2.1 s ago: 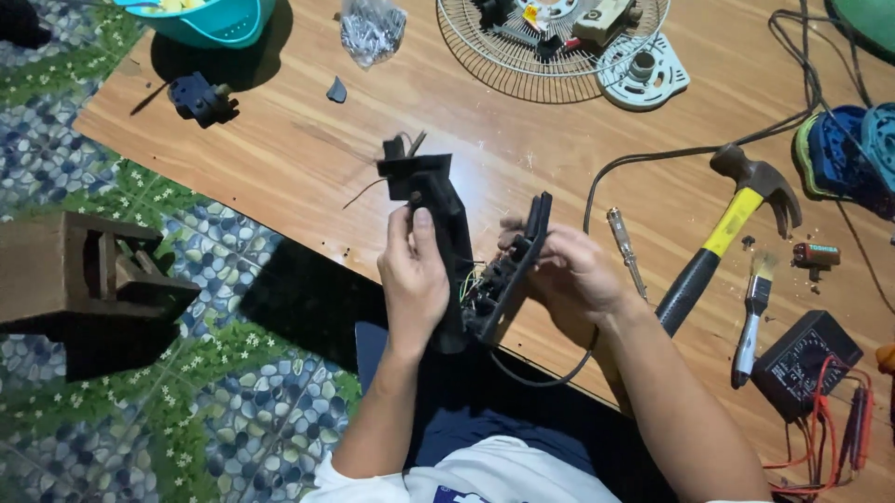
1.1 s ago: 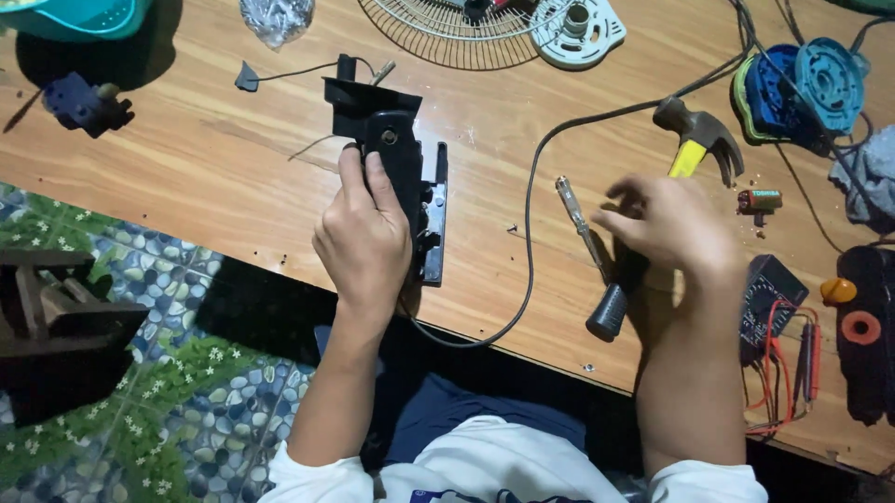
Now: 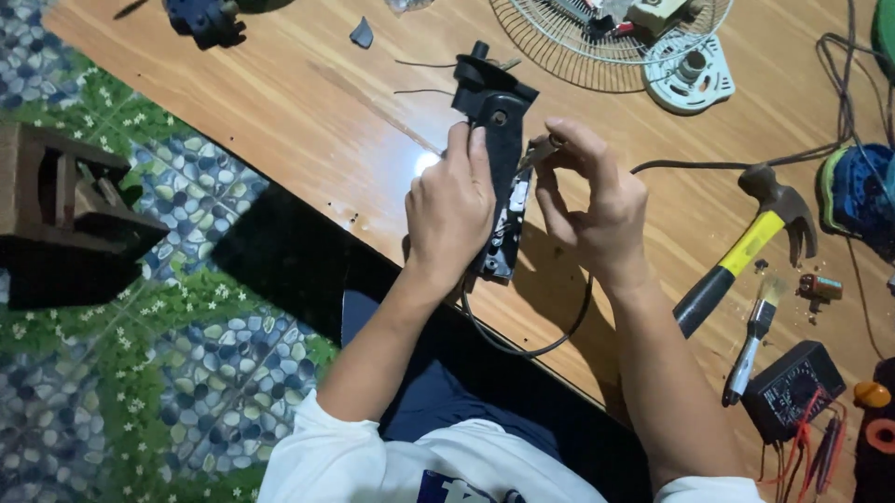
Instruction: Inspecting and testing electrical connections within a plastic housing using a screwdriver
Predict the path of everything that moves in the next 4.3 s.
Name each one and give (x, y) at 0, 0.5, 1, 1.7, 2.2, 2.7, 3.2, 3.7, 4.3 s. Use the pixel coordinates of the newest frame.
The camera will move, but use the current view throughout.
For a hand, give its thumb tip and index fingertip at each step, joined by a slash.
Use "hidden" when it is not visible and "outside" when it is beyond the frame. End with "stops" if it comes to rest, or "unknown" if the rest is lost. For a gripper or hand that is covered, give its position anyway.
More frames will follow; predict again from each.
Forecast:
black plastic fan housing with cord: (495, 161) (495, 160) (496, 160) (484, 168) (477, 175) (475, 179) (481, 194) (470, 195) (454, 216)
black switch cover plate: (510, 221) (510, 221) (510, 221) (510, 221) (505, 218) (505, 218) (535, 202) (529, 186) (482, 223)
clear-handled tester screwdriver: (536, 155) (526, 155) (528, 161) (599, 160) (550, 202) (551, 203) (579, 183) (554, 194) (518, 210)
left hand: (481, 140)/(472, 138) (476, 140)/(468, 135) (474, 138)/(468, 136) (464, 140)/(468, 142) (455, 140)/(467, 149) (451, 138)/(467, 154) (437, 147)/(475, 158) (427, 156)/(456, 143) (423, 170)/(459, 144)
right hand: (547, 162)/(553, 118) (543, 161)/(539, 123) (540, 165)/(552, 118) (588, 174)/(590, 145) (518, 211)/(527, 210) (522, 211)/(527, 221) (531, 182)/(561, 163) (551, 181)/(536, 147) (460, 243)/(501, 173)

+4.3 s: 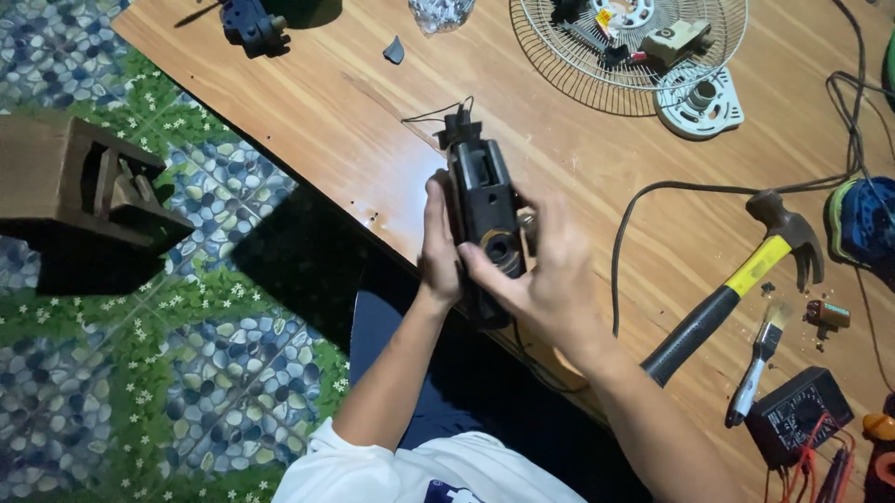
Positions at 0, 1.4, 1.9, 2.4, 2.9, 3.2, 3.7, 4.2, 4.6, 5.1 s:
black plastic fan housing with cord: (466, 224) (416, 243) (410, 237) (406, 232) (403, 230) (410, 231) (408, 233) (405, 248) (411, 254) (424, 252)
black switch cover plate: (492, 231) (438, 246) (428, 251) (417, 252) (414, 249) (420, 251) (419, 250) (419, 260) (424, 257) (442, 252)
clear-handled tester screwdriver: (527, 219) hidden hidden hidden hidden hidden hidden hidden (566, 194) (573, 218)
left hand: (439, 178)/(474, 156) (436, 215)/(433, 219) (433, 221)/(430, 223) (430, 218)/(430, 207) (448, 225)/(433, 210) (451, 222)/(438, 211) (452, 226)/(441, 226) (445, 237)/(441, 239) (444, 233)/(434, 237) (455, 227)/(447, 221)
right hand: (470, 248)/(513, 184) (435, 281)/(446, 215) (456, 322)/(454, 238) (444, 311)/(448, 240) (442, 306)/(446, 236) (441, 305)/(448, 231) (438, 310)/(449, 233) (437, 320)/(442, 236) (557, 206)/(551, 174) (594, 214)/(585, 189)

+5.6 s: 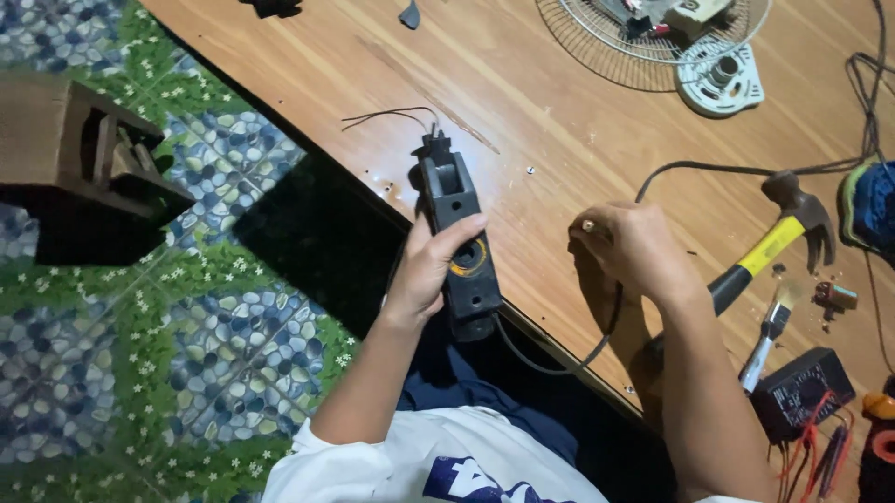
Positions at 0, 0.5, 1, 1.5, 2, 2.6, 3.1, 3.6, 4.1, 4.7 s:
black plastic fan housing with cord: (445, 240) (459, 246) (463, 254) (467, 256) (467, 260) (466, 260) (464, 262) (462, 263) (465, 263) (479, 267)
black switch cover plate: (463, 240) (474, 255) (479, 262) (483, 265) (483, 263) (484, 262) (483, 264) (482, 265) (483, 265) (489, 278)
clear-handled tester screwdriver: (589, 226) (526, 227) (500, 220) (504, 218) (518, 216) (569, 213) (532, 219) (518, 223) (500, 224) (482, 218)
left hand: (484, 220)/(469, 207) (499, 229)/(487, 213) (496, 238)/(488, 217) (500, 245)/(495, 225) (501, 246)/(496, 224) (499, 245)/(497, 232) (497, 245)/(497, 233) (497, 245)/(498, 232) (479, 249)/(495, 219) (505, 238)/(505, 219)
right hand: (584, 242)/(578, 228) (501, 228)/(485, 219) (488, 224)/(476, 216) (489, 218)/(477, 203) (511, 221)/(487, 202) (568, 215)/(563, 200) (532, 224)/(532, 197) (517, 233)/(516, 200) (512, 230)/(483, 170) (497, 223)/(472, 186)

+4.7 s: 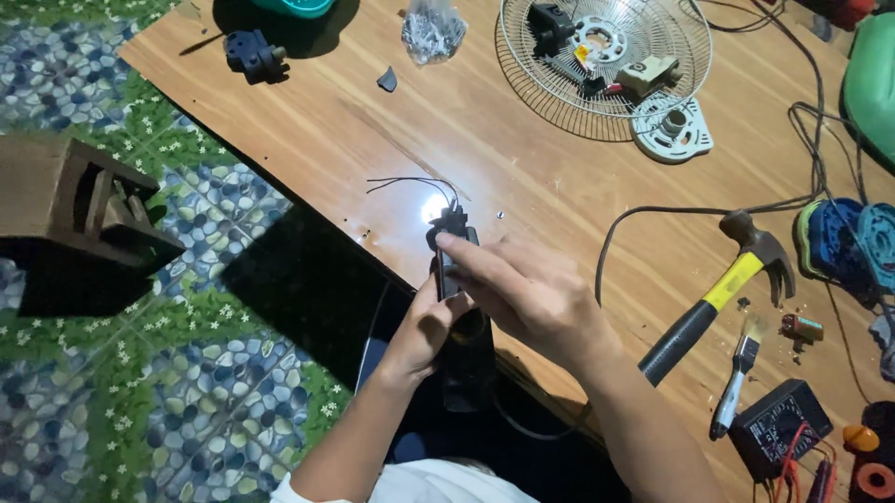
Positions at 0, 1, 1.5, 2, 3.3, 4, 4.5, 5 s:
black switch cover plate: (468, 324) (468, 326) (461, 315) stops
right hand: (467, 273)/(442, 240) (449, 291)/(428, 248) (436, 268)/(443, 240) (441, 278)/(437, 231) (447, 278)/(428, 252) (464, 259)/(449, 238) (452, 265)/(436, 242) (445, 268)/(428, 238)

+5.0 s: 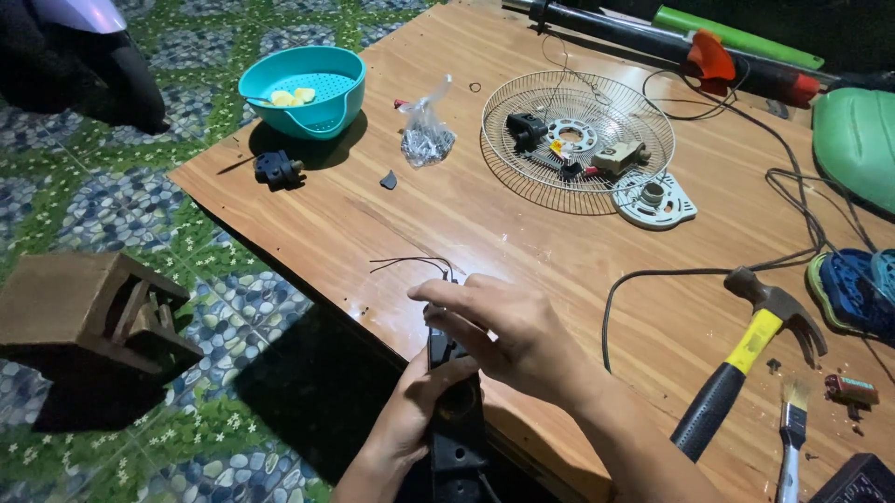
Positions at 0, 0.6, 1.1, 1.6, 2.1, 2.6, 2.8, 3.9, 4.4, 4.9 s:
clear-handled tester screwdriver: (436, 316) (442, 314) (443, 311) (438, 319) (439, 334) (439, 314) (446, 309) (459, 310) (456, 317) (450, 313)
left hand: (468, 359)/(471, 358) (470, 358)/(479, 347) (470, 364)/(480, 339) (464, 359)/(473, 344) (465, 361)/(480, 344) (467, 360)/(476, 333) (464, 358)/(471, 346) (466, 355)/(468, 343) (474, 352)/(479, 328) (447, 350)/(471, 325)
right hand: (435, 325)/(415, 291) (442, 325)/(426, 293) (441, 324)/(429, 287) (447, 340)/(419, 298) (456, 358)/(411, 304) (446, 328)/(431, 292) (453, 320)/(437, 282) (448, 317)/(457, 304) (453, 331)/(446, 303) (471, 326)/(429, 275)

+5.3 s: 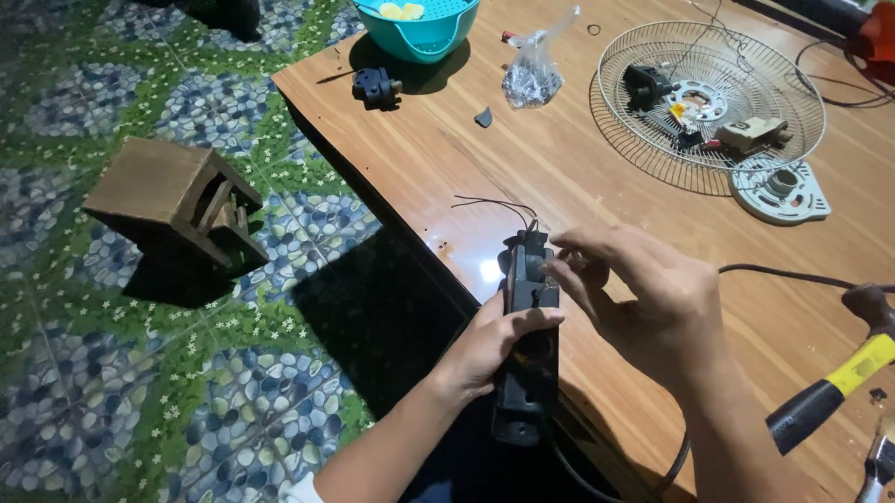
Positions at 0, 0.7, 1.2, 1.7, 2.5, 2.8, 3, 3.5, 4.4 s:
clear-handled tester screwdriver: (557, 264) (576, 276) (571, 277) (564, 279) (569, 273) (568, 270) (565, 270) (551, 281) (559, 281)
right hand: (555, 266)/(565, 236) (583, 274)/(593, 243) (582, 275)/(586, 243) (577, 288)/(562, 228) (569, 260)/(577, 230) (571, 277)/(561, 227) (571, 278)/(564, 233) (559, 288)/(548, 263) (564, 277)/(564, 260)

